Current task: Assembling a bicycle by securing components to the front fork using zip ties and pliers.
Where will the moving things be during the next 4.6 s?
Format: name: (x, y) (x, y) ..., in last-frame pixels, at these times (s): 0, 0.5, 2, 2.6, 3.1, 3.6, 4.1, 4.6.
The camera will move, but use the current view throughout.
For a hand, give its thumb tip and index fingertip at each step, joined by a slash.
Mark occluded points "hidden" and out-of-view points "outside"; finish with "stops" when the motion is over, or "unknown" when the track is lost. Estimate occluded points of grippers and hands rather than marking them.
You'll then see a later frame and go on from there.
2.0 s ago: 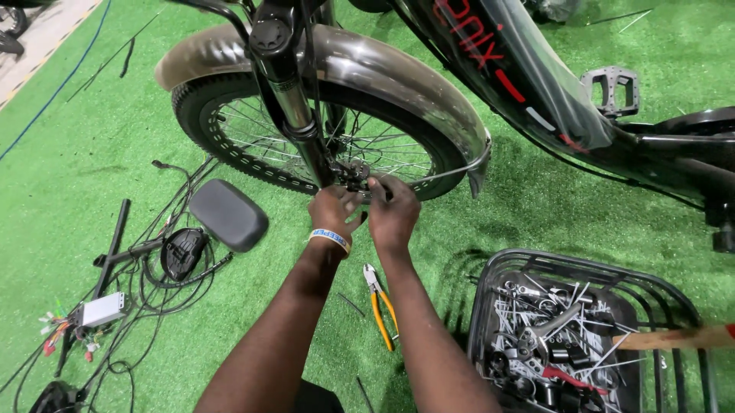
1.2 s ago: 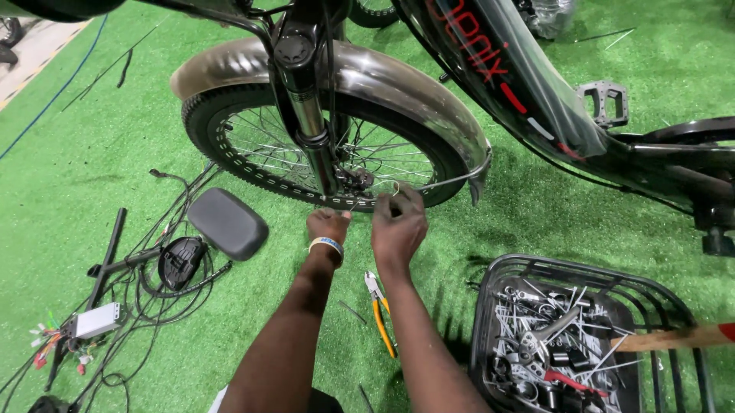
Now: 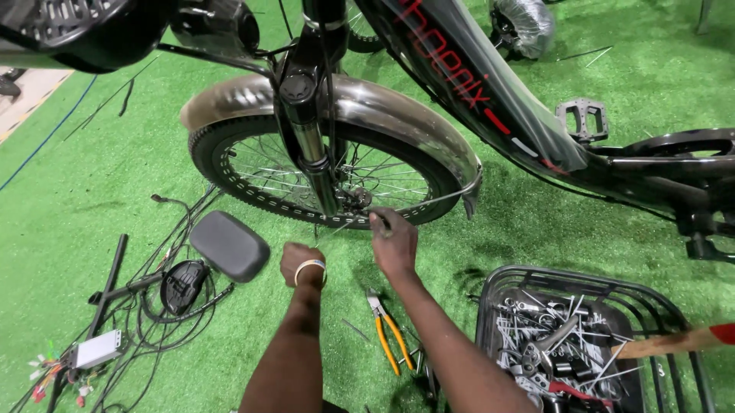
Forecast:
orange-handled cutting pliers: (385, 325) (385, 325) (385, 325) (385, 325) (385, 325) (385, 325) (352, 324) (411, 263)
folding hex key multi-tool: (419, 365) (419, 365) (419, 365) (419, 365) (418, 355) (344, 276) (344, 271) (378, 256)
left hand: (308, 253)/(309, 253) (357, 232)/(346, 242) (352, 209)/(346, 210) (350, 208)/(350, 211) (367, 249)/(355, 248) (360, 276)/(354, 272) (360, 263)/(359, 259) (408, 229)/(399, 230)
right hand: (373, 217)/(371, 212) (360, 221)/(366, 221) (363, 228)/(361, 231) (401, 273)/(400, 260) (427, 317)/(431, 308) (386, 234)/(384, 241) (361, 340)/(377, 332) (434, 276)/(435, 273)

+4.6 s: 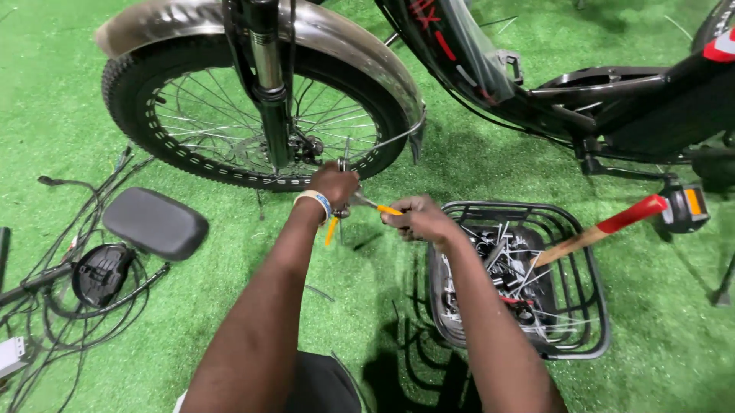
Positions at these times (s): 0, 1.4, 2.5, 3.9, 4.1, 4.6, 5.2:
orange-handled cutting pliers: (365, 206) (460, 259) (466, 267) stops
folding hex key multi-tool: (342, 187) (389, 174) (348, 187) (344, 181) (364, 176) (347, 197) (356, 157)
left hand: (358, 180)/(348, 186) (392, 157)/(388, 153) (293, 174)/(289, 172) (289, 162)/(285, 170) stops
right hand: (387, 216)/(386, 216) (475, 272)/(458, 249) (344, 168)/(342, 159) (327, 192)/(336, 190) (351, 187)/(342, 181) (337, 192)/(334, 198) (336, 163)/(341, 170)

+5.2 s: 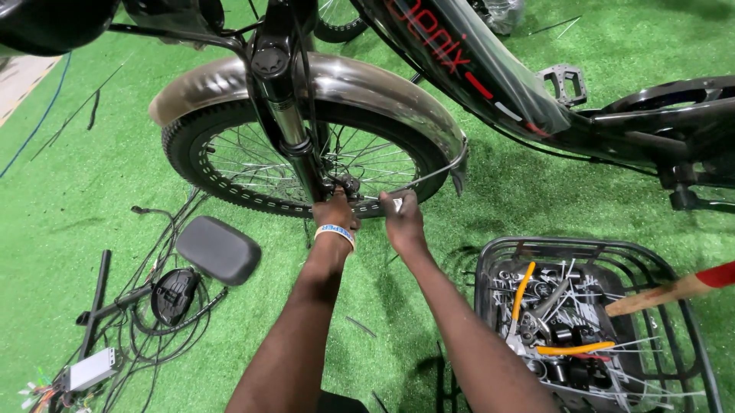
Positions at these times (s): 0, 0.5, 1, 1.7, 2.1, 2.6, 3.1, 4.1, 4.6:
folding hex key multi-tool: (397, 206) (395, 202) (409, 205) (403, 205) (403, 202) (394, 211) (382, 232) (401, 236) (394, 216)
right hand: (382, 196)/(388, 202) (383, 197)/(398, 170) (409, 209)/(405, 204) (394, 212)/(406, 200) (400, 208)/(403, 199) (391, 195)/(385, 201) (394, 191)/(386, 211) (401, 200)/(397, 209) (384, 202)/(380, 210)

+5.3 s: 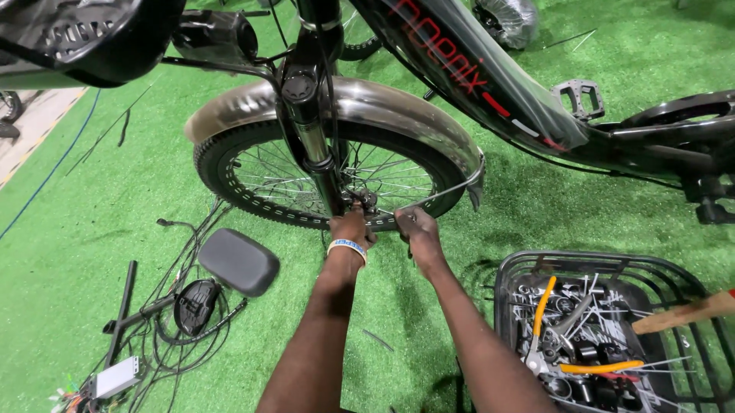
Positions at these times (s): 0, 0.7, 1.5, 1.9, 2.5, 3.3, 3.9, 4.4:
folding hex key multi-tool: (408, 229) (405, 221) (403, 227) (407, 224) (415, 250) (516, 269) hidden hidden
left hand: (355, 207)/(357, 218) (354, 207)/(354, 218) (357, 205)/(362, 217) (356, 204)/(355, 216) (347, 215)/(361, 216) (336, 198)/(305, 204) (374, 174)/(331, 184) (465, 281)/(446, 257)
right hand: (397, 212)/(395, 216) (386, 214)/(397, 211) (397, 211)/(408, 204) (395, 208)/(406, 213) (411, 212)/(410, 228) (559, 252)/(557, 259) (502, 319)/(510, 331) (534, 326)/(534, 324)

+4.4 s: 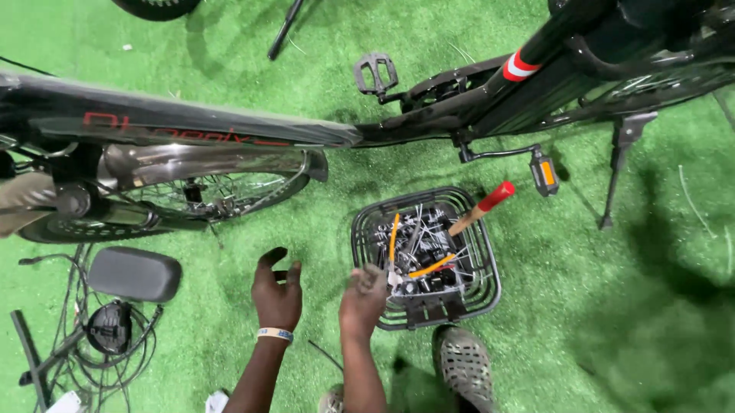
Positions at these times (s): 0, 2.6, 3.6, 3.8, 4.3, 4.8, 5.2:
right hand: (356, 274)/(362, 268) outside outside outside outside outside outside

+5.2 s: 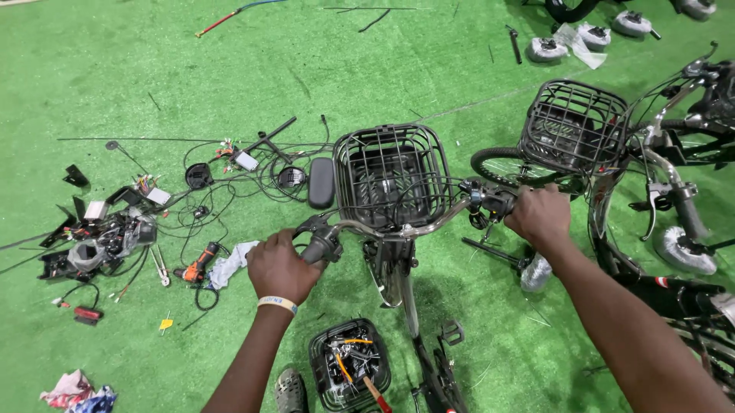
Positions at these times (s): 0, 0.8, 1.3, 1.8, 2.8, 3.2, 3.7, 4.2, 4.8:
folding hex key multi-tool: hidden hidden hidden hidden (379, 250) (373, 258) (354, 284) (354, 356) (312, 391)
black Phoenix bicycle: (413, 327) (418, 326) (395, 306) (382, 277) (382, 277) (382, 277) (371, 314) (374, 325) (399, 324)
left hand: (315, 261)/(293, 238) (317, 260)/(293, 235) (334, 225)/(325, 209) (349, 228)/(353, 222) (385, 206)/(395, 204) (364, 203)/(376, 195) (289, 288)/(293, 234) (277, 252)/(300, 214) (283, 232)/(304, 215)
right hand: (515, 216)/(529, 208) (505, 217)/(523, 194) (493, 234)/(498, 201) (386, 236)/(392, 226) (374, 241)/(381, 241) (371, 252)/(376, 246) (345, 285)/(362, 271) (344, 348)/(356, 342) (304, 389)/(316, 381)

